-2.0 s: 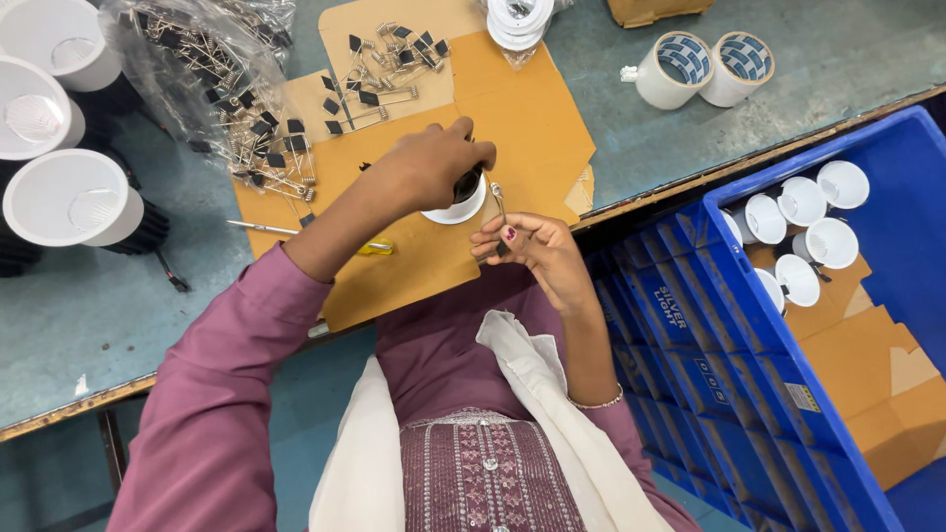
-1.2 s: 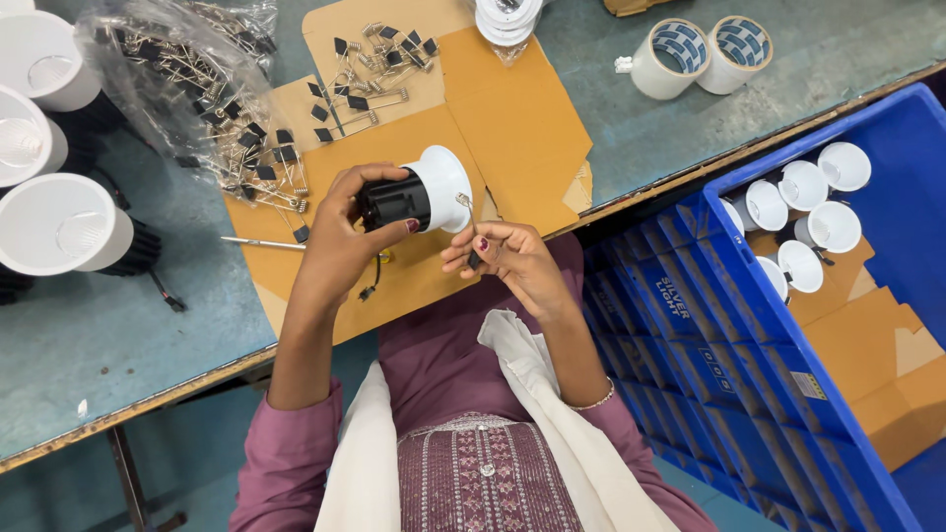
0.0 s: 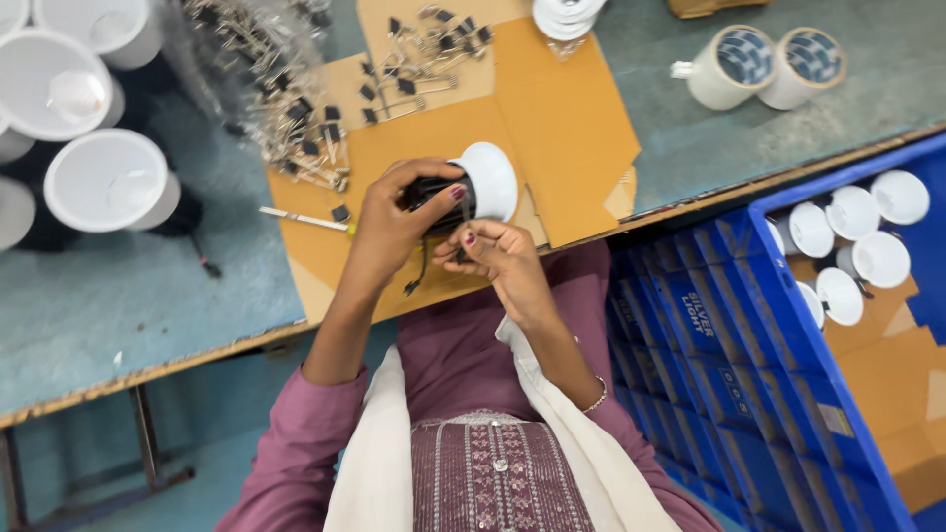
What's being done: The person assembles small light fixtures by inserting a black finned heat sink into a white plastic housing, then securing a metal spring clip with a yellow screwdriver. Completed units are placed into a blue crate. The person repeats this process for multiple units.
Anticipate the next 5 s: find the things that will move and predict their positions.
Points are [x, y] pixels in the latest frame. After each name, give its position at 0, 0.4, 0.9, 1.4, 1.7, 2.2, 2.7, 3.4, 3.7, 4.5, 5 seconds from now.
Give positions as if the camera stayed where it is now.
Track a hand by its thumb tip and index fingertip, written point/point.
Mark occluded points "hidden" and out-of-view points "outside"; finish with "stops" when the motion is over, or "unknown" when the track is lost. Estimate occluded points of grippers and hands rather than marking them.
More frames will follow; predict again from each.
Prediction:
metal spring clip with black tab: [466, 225] [469, 221] [476, 214] [469, 215] [481, 216] [465, 213] [470, 209] [484, 190] [485, 191] [482, 187] [482, 195]
right hand: [470, 233]/[455, 241] [475, 235]/[463, 247] [483, 229]/[478, 233] [468, 222]/[484, 219] [491, 227]/[483, 172] [464, 236]/[471, 171] [475, 232]/[464, 171] [490, 200]/[476, 171] [492, 200]/[478, 180] [492, 191]/[474, 174] [495, 203]/[479, 166]

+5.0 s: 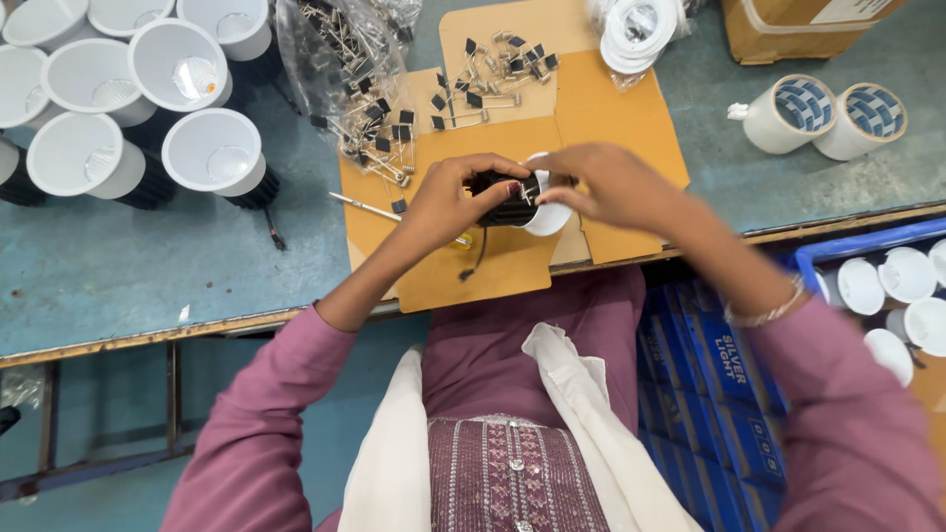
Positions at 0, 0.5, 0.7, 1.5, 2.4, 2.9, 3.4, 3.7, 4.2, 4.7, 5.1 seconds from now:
white light fixture with black heat sink: [519, 199] [534, 228] [526, 231] [521, 227] [507, 243] [504, 262] [490, 231] [504, 238] [500, 236] [494, 230] [495, 229]
metal spring clip with black tab: [532, 197] [546, 253] [535, 259] [529, 251] [512, 254] hidden hidden hidden hidden hidden hidden
yellow screwdriver: [458, 239] [458, 239] [416, 231] [485, 192] [573, 214] [574, 233] [588, 243] [594, 246] [606, 242] [640, 250] [655, 246]
left hand: [514, 191]/[526, 173] [475, 196]/[498, 152] [423, 237]/[443, 201] [416, 131]/[468, 192] [536, 149]/[529, 204] [589, 190]/[539, 230] [609, 223]/[562, 253] [624, 272]/[573, 267] [632, 262]/[577, 263] [623, 218]/[577, 251] [617, 214]/[571, 249]
right hand: [544, 205]/[533, 170] [539, 259]/[557, 261] [527, 262]/[543, 267] [516, 258]/[534, 264] [506, 263]/[524, 266] [513, 265]/[525, 265] [525, 288]/[528, 277] [536, 288]/[542, 264] [536, 287]/[537, 287] [541, 275]/[537, 268] [545, 272]/[538, 264]

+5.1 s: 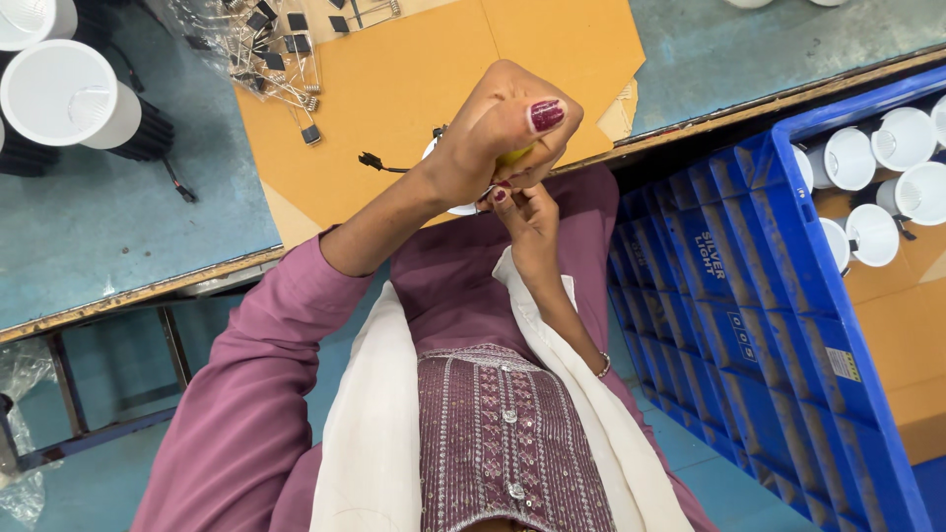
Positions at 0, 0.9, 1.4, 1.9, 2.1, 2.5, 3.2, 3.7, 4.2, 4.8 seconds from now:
white light fixture with black heat sink: [438, 145] [440, 146] [449, 153] [463, 160] [463, 160] [452, 155] [432, 154] [450, 159] [440, 152] [446, 144]
yellow screwdriver: [514, 154] [509, 157] [506, 158] [546, 143] [538, 129] hidden hidden [528, 181] [525, 96] [405, 125]
left hand: [545, 108]/[504, 162] [550, 124]/[509, 164] [554, 152]/[522, 170] [588, 123]/[542, 161] [581, 115]/[547, 149] [560, 97]/[529, 156] [520, 101]/[500, 164] [573, 164]/[537, 182] [578, 64]/[542, 123] [574, 41]/[546, 107]
right hand: [500, 190]/[494, 181] [484, 195]/[502, 174] [484, 203]/[502, 177] [488, 205]/[499, 179] [490, 207]/[502, 183] [482, 209]/[504, 172] [484, 200]/[500, 164] [474, 210]/[493, 175] [480, 204]/[493, 181] [479, 200]/[511, 162]

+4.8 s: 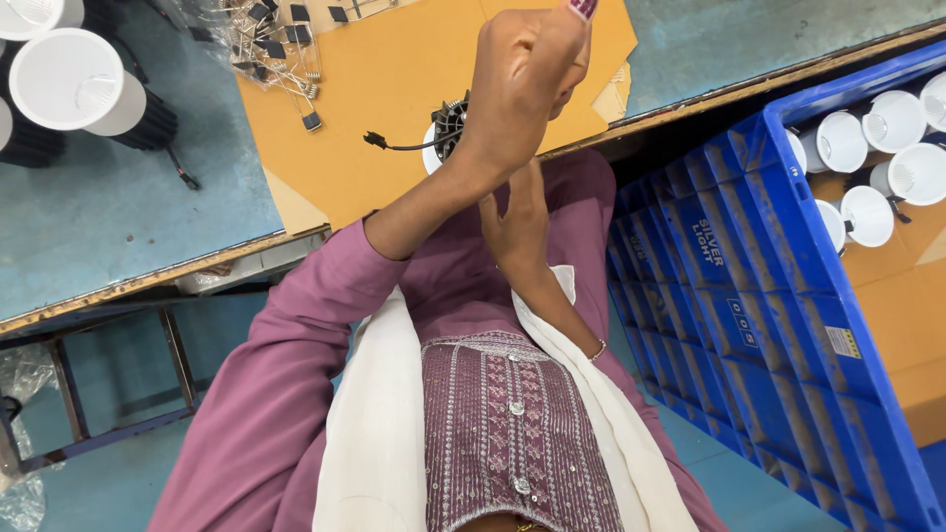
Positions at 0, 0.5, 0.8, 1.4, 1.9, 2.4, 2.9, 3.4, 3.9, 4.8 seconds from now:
white light fixture with black heat sink: [445, 134] [487, 147] [548, 133] [641, 227] [674, 251] outside outside outside outside outside
yellow screwdriver: [411, 101] [275, 132] [332, 137] [375, 136] [371, 146] [370, 140] [366, 132] hidden hidden [564, 167]
left hand: [570, 18]/[544, 88] [279, 100]/[332, 153] [366, 106]/[347, 137] [411, 114]/[388, 132] [392, 126]/[376, 139] [382, 132]/[368, 142] [375, 130]/[362, 135] [353, 130]/[349, 139] [346, 134]/[344, 141] [598, 166]/[574, 54]
right hand: [480, 190]/[510, 150] [475, 182]/[510, 126] [602, 130]/[537, 119] [716, 224]/[595, 203] [773, 276]/[645, 215] outside outside outside outside [576, 218]/[587, 156]

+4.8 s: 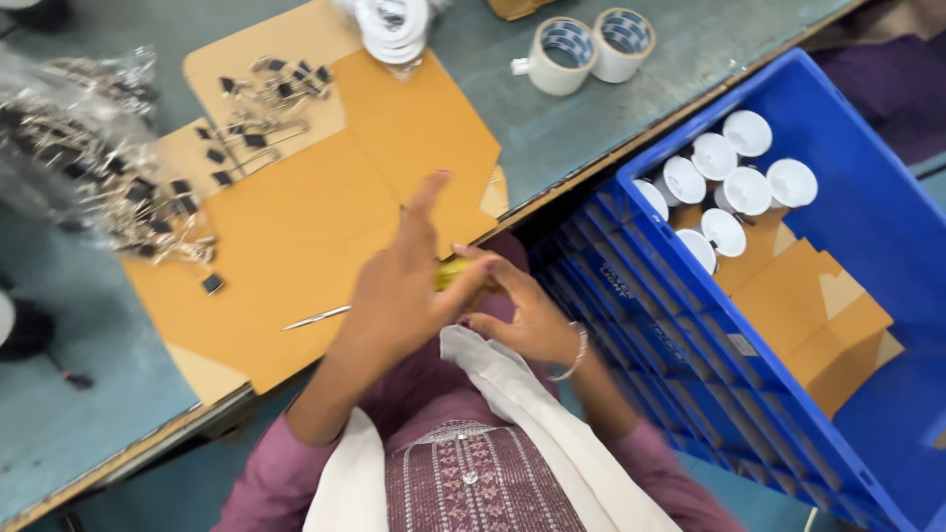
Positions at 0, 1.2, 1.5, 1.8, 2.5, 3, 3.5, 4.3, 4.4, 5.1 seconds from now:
yellow screwdriver: [440, 279] [459, 177] [452, 175] [457, 137] [453, 145] stops
white light fixture with black heat sink: [18, 325] [18, 325] [18, 325] [18, 325] [18, 325] outside [41, 359] [288, 326] [240, 311] [240, 311]
metal spring clip with black tab: [207, 273] [207, 273] [207, 273] [207, 273] [207, 273] [207, 273] [310, 234] [397, 227] [396, 239] [392, 303]
left hand: [472, 267]/[426, 182] outside outside outside outside [62, 323]/outside [126, 384]/[25, 355] [359, 257]/[337, 200] [372, 249]/[355, 214] [377, 310]/[372, 310]
right hand: [470, 311]/[465, 255] [489, 206]/[504, 205] [485, 200]/[497, 200] [474, 164]/[489, 155] [452, 184]/[464, 156] [256, 298]/[244, 266] [309, 232]/[307, 232] [420, 252]/[410, 244] [418, 261]/[408, 255] [408, 303]/[405, 298]

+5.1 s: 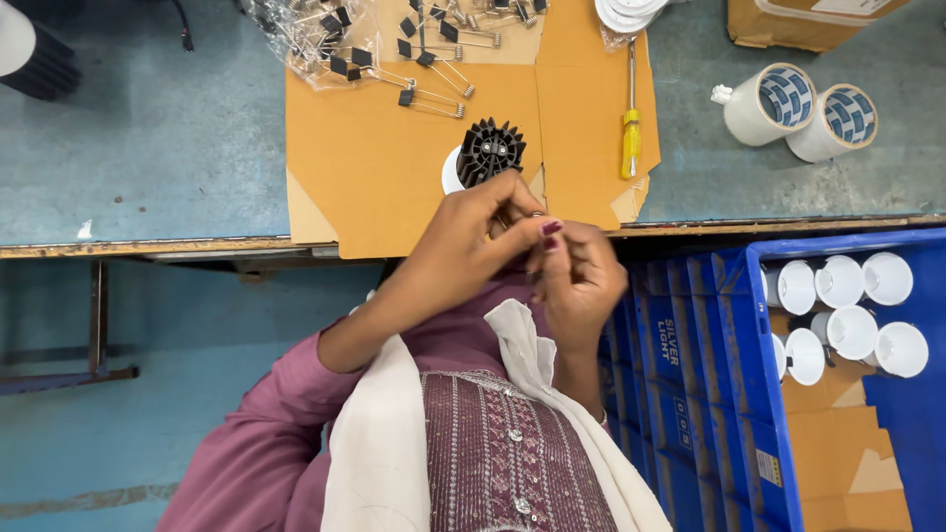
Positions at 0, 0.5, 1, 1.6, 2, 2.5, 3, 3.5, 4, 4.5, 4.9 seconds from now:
white light fixture with black heat sink: [483, 157] [483, 157] [486, 169] [480, 174] [477, 177] [481, 176] [481, 174] [519, 198] [520, 198] [499, 189] [497, 190]
metal spring clip with black tab: [541, 229] [553, 217] [538, 193] [481, 203] [476, 204] [479, 207] [486, 201] [529, 208] [528, 207] [506, 193] [507, 193]
left hand: [547, 224]/[535, 223] [570, 184]/[545, 158] [485, 190]/[505, 128] [454, 205]/[473, 155] [458, 171]/[468, 159] [464, 183]/[467, 166] [466, 186]/[467, 170] [487, 207]/[500, 184] [492, 203]/[504, 184] [482, 191]/[497, 174] [482, 188]/[498, 173]
right hand: [556, 237]/[552, 231] [548, 232]/[533, 217] [535, 214]/[514, 212] [487, 219]/[466, 222] [482, 220]/[463, 225] [483, 220]/[473, 223] [490, 213]/[498, 190] [508, 226]/[504, 171] [504, 216]/[499, 173] [507, 203]/[492, 169] [510, 203]/[503, 169]

